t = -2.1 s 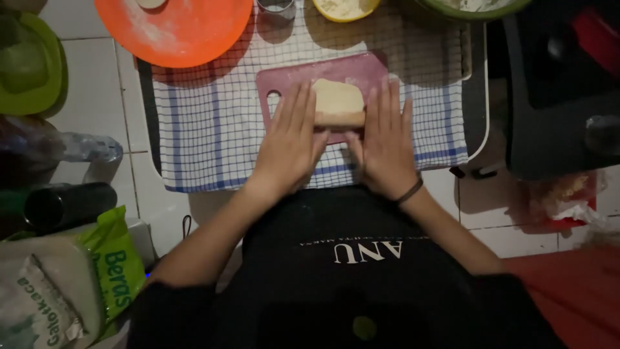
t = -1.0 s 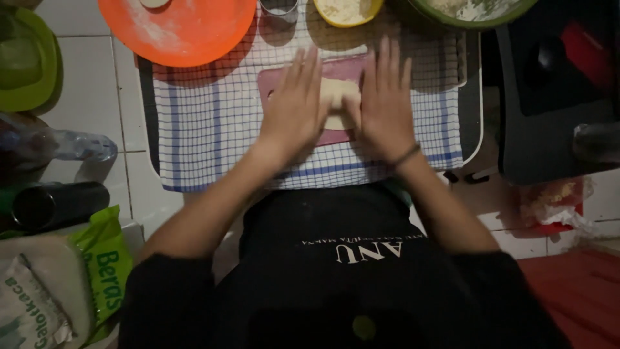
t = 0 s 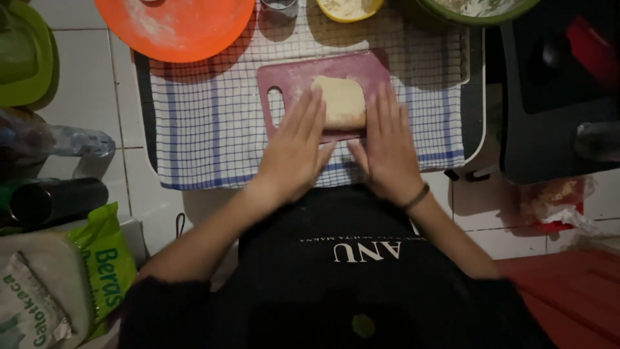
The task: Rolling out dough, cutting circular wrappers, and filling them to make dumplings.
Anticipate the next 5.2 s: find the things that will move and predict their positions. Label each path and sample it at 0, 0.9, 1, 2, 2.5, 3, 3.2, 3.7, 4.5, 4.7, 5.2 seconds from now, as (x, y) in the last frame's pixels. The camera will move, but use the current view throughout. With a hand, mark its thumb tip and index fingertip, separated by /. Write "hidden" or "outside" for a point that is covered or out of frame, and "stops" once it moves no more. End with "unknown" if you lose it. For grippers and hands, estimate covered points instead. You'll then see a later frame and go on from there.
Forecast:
wooden rolling pin: (344, 134) (340, 98) (339, 85) (339, 130) (427, 46) (420, 58) (418, 56) (417, 57) (421, 61) stops
round metal cutter: (279, 6) (279, 6) (279, 6) (279, 6) (279, 6) (322, 22) (350, 96) (350, 106) (344, 108) (342, 108) (349, 104)
piece of pale dough: (341, 103) (341, 89) (337, 85) (346, 110) stops
left hand: (337, 143)/(321, 100) (339, 100)/(321, 57) (335, 69)/(313, 27) (316, 136)/(316, 116) (292, 22)/outside (311, 53)/(298, 42) (332, 119)/(323, 99) (336, 124)/(326, 108) (327, 104)/(337, 84) (325, 97)/(337, 86) (328, 95)/(334, 82)
right hand: (347, 140)/(371, 95) (343, 95)/(368, 53) (342, 69)/(373, 26) (375, 133)/(366, 117) (448, 110)/(450, 65) (432, 97)/(436, 72) (429, 94)/(436, 71) (427, 95)/(434, 72) (345, 122)/(358, 85) stops

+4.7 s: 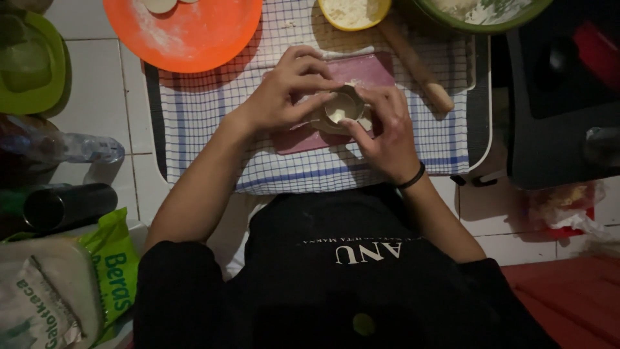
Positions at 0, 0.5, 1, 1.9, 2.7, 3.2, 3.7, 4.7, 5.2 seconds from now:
left hand: (327, 100)/(338, 90) (329, 98)/(335, 86) (329, 94)/(335, 79) (338, 121)/(348, 81) (340, 107)/(346, 83) (336, 93)/(343, 83) (338, 94)/(340, 86) (329, 119)/(352, 72) (327, 120)/(350, 70)
right hand: (345, 120)/(355, 93) (349, 121)/(356, 89) (347, 120)/(357, 91) (341, 118)/(357, 89) (347, 111)/(356, 86) (352, 108)/(358, 87) (358, 101)/(356, 91) (335, 125)/(321, 100) (339, 125)/(335, 123)

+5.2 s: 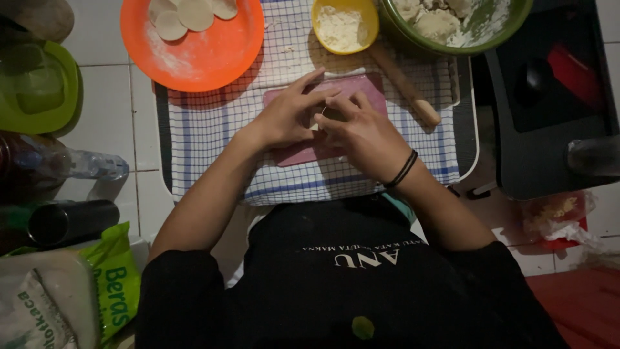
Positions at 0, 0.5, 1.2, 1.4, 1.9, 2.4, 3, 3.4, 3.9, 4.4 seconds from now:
round metal cutter: (331, 116) (331, 117) (332, 117) (331, 117) (338, 120) (327, 94) (283, 54) stops
piece of pale dough: (319, 126) (319, 126) (319, 126) (319, 126) (319, 126) (319, 126) (319, 126) (319, 126) (331, 124) (332, 126)
left hand: (320, 137)/(339, 91) (324, 139)/(338, 90) (324, 140)/(338, 93) (321, 138)/(337, 95) (327, 155)/(342, 93) (328, 121)/(326, 71) (292, 76)/(280, 68) (299, 70)/(284, 49) (324, 112)/(325, 103) (324, 114)/(329, 103)
right hand: (330, 140)/(327, 138) (330, 137)/(331, 140) (332, 144)/(329, 140) (333, 142)/(330, 139) (370, 110)/(366, 93) (364, 111)/(363, 98) (359, 111)/(358, 99) (353, 114)/(355, 104) (352, 117)/(355, 106) (353, 118)/(357, 112)

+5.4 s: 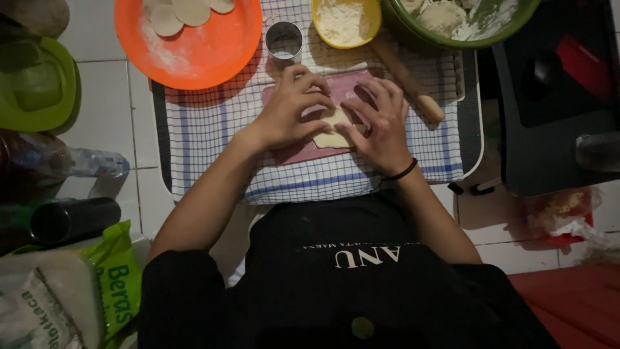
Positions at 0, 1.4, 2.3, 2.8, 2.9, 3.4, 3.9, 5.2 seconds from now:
piece of pale dough: (332, 133) (324, 145) (328, 143) (349, 121) (354, 101) (352, 94) (356, 102) (346, 94)
round dough wrapper: (337, 118) (177, 45) (168, 24) stops
left hand: (334, 131)/(332, 109) (165, 43)/(160, 38) (302, 139)/(298, 121) (330, 117)/(338, 96) (344, 96)/(347, 72) (343, 88)/(339, 70) (351, 113)/(351, 101) (346, 98)/(337, 88)
right hand: (332, 124)/(343, 105) (194, 34)/(194, 33) (352, 119)/(353, 112) (368, 122)/(376, 119) (365, 102)/(374, 98) (348, 105)/(353, 90) (358, 107)/(353, 100) (349, 96)/(340, 92)

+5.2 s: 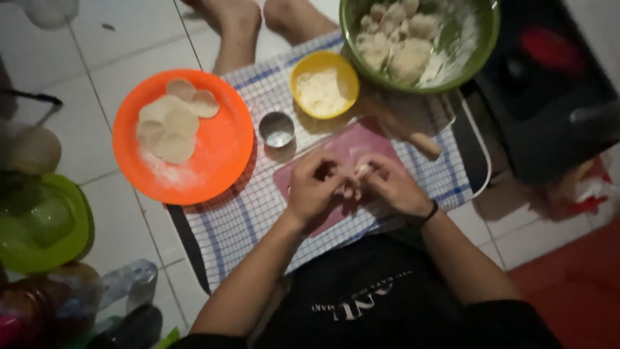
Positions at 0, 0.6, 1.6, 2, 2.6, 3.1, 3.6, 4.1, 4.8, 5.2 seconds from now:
piece of pale dough: (358, 174) (370, 172) (354, 186) (355, 196) (378, 194) (380, 119) (382, 51) (379, 58) (386, 42) (387, 45)
left hand: (361, 179)/(348, 171) (352, 159)/(351, 157) (337, 166)/(345, 168) (329, 169)/(342, 170) (340, 172)/(346, 176) (368, 194)/(369, 191) (384, 59)/(381, 52) (379, 77)/(376, 57) (377, 64)/(372, 51) (380, 64)/(372, 56)
right hand: (360, 173)/(350, 169) (370, 165)/(359, 172) (353, 187)/(351, 176) (351, 201)/(347, 177) (372, 192)/(368, 188) (429, 20)/outside (387, 73)/(385, 66) (385, 82)/(383, 67) (382, 56)/(383, 46) (389, 51)/(381, 43)

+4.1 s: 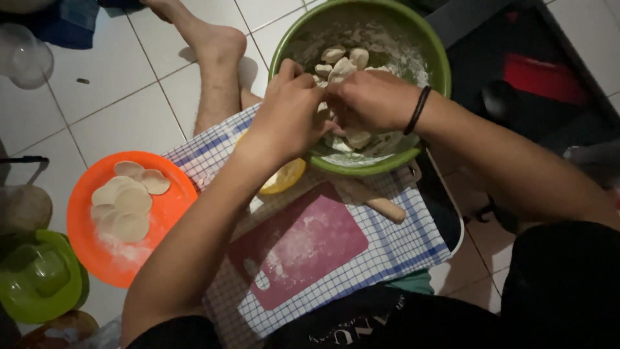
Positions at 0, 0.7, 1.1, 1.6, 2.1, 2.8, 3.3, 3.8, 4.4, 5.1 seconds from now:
piece of pale dough: (327, 105) (328, 94) (330, 98) (326, 83) (324, 81) (325, 88) (331, 87) (328, 85) (328, 83) (331, 89)
left hand: (331, 125)/(325, 103) (324, 113)/(317, 101) (328, 113)/(319, 104) (312, 103)/(313, 78) (317, 100)/(317, 81) (325, 102)/(323, 84) (331, 96)/(325, 92) (334, 100)/(322, 80) (332, 100)/(318, 78) (336, 100)/(318, 102)
right hand: (342, 125)/(338, 109) (327, 107)/(328, 94) (334, 101)/(324, 93) (339, 99)/(310, 67) (332, 96)/(316, 71) (337, 86)/(326, 81) (336, 73)/(334, 73) (337, 63)/(337, 53) (340, 92)/(323, 63) (354, 22)/(347, 17)

